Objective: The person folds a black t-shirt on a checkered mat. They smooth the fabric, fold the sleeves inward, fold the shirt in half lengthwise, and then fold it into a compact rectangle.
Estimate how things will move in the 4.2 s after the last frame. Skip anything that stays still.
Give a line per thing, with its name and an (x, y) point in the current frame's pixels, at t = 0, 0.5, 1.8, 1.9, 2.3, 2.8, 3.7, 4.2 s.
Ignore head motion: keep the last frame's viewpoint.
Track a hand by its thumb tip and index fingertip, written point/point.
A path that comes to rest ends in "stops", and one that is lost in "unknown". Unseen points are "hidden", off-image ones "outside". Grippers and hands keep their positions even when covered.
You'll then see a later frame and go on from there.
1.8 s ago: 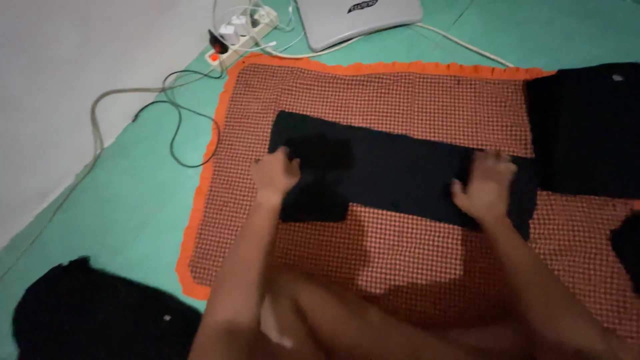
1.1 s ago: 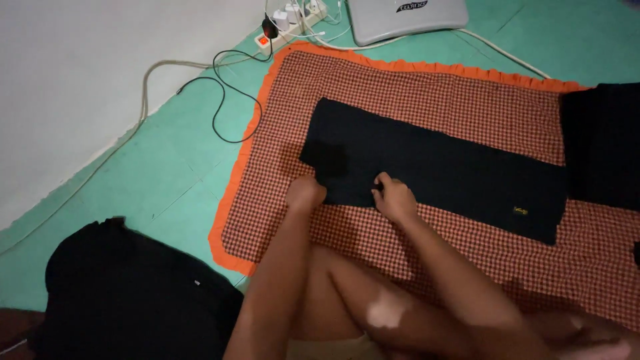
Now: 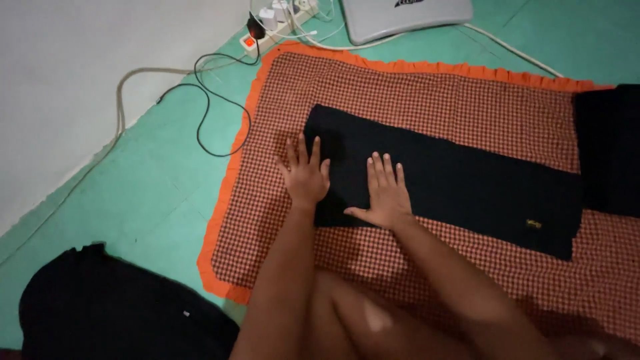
left hand: (328, 159)/(317, 138) (351, 200)/(352, 171) (314, 204)/(312, 205) (320, 200)/(316, 195) (349, 210)/(339, 199) (313, 151)/(320, 147) (358, 145)/(357, 125) (350, 152)/(332, 124)
right hand: (346, 214)/(369, 161) (348, 233)/(358, 193) (375, 210)/(366, 204) (374, 206)/(366, 200) (377, 196)/(364, 190) (388, 164)/(384, 157) (357, 156)/(361, 127) (371, 167)/(383, 138)

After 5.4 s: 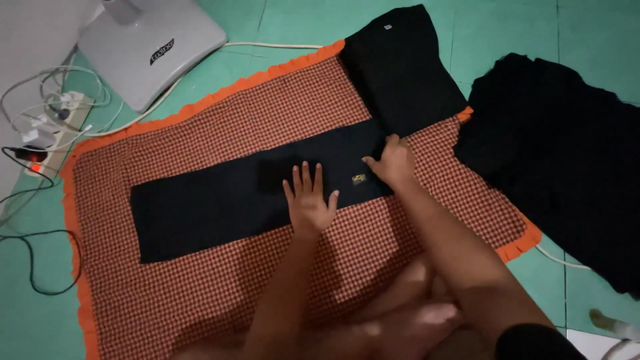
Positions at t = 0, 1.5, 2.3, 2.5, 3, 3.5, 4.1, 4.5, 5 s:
black t-shirt with yellow label: (268, 193) (260, 189) (247, 198) stops
left hand: (338, 192)/(319, 165) (347, 202)/(349, 180) (312, 171)/(298, 166) (315, 172)/(301, 158) (324, 173)/(305, 147) (367, 199)/(336, 174) (335, 167)/(315, 144) (342, 170)/(311, 143) (358, 176)/(330, 158)
right hand: (366, 161)/(388, 140) (347, 175)/(338, 130) (339, 165)/(330, 145) (332, 173)/(320, 150) (329, 182)/(327, 141) (340, 151)/(330, 136) (352, 144)/(340, 130) (345, 151)/(336, 138) (347, 145)/(335, 132)

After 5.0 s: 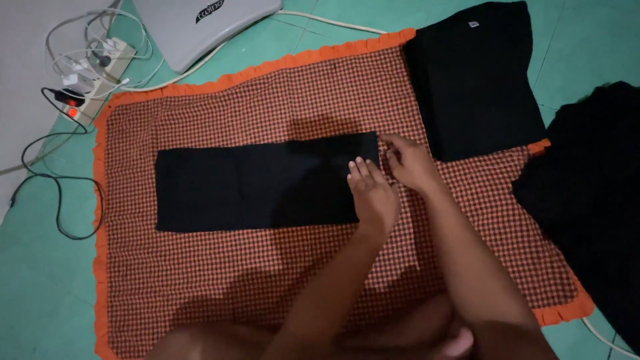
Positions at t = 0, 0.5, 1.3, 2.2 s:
black t-shirt with yellow label: (268, 184) (268, 184) (225, 182) (215, 188)
left hand: (394, 186)/(367, 161) (377, 175)/(370, 160) (232, 177)/(222, 135) (168, 208)/(159, 171)
right hand: (390, 152)/(380, 135) (399, 150)/(392, 133) (371, 174)/(362, 152) (252, 214)/(240, 192)

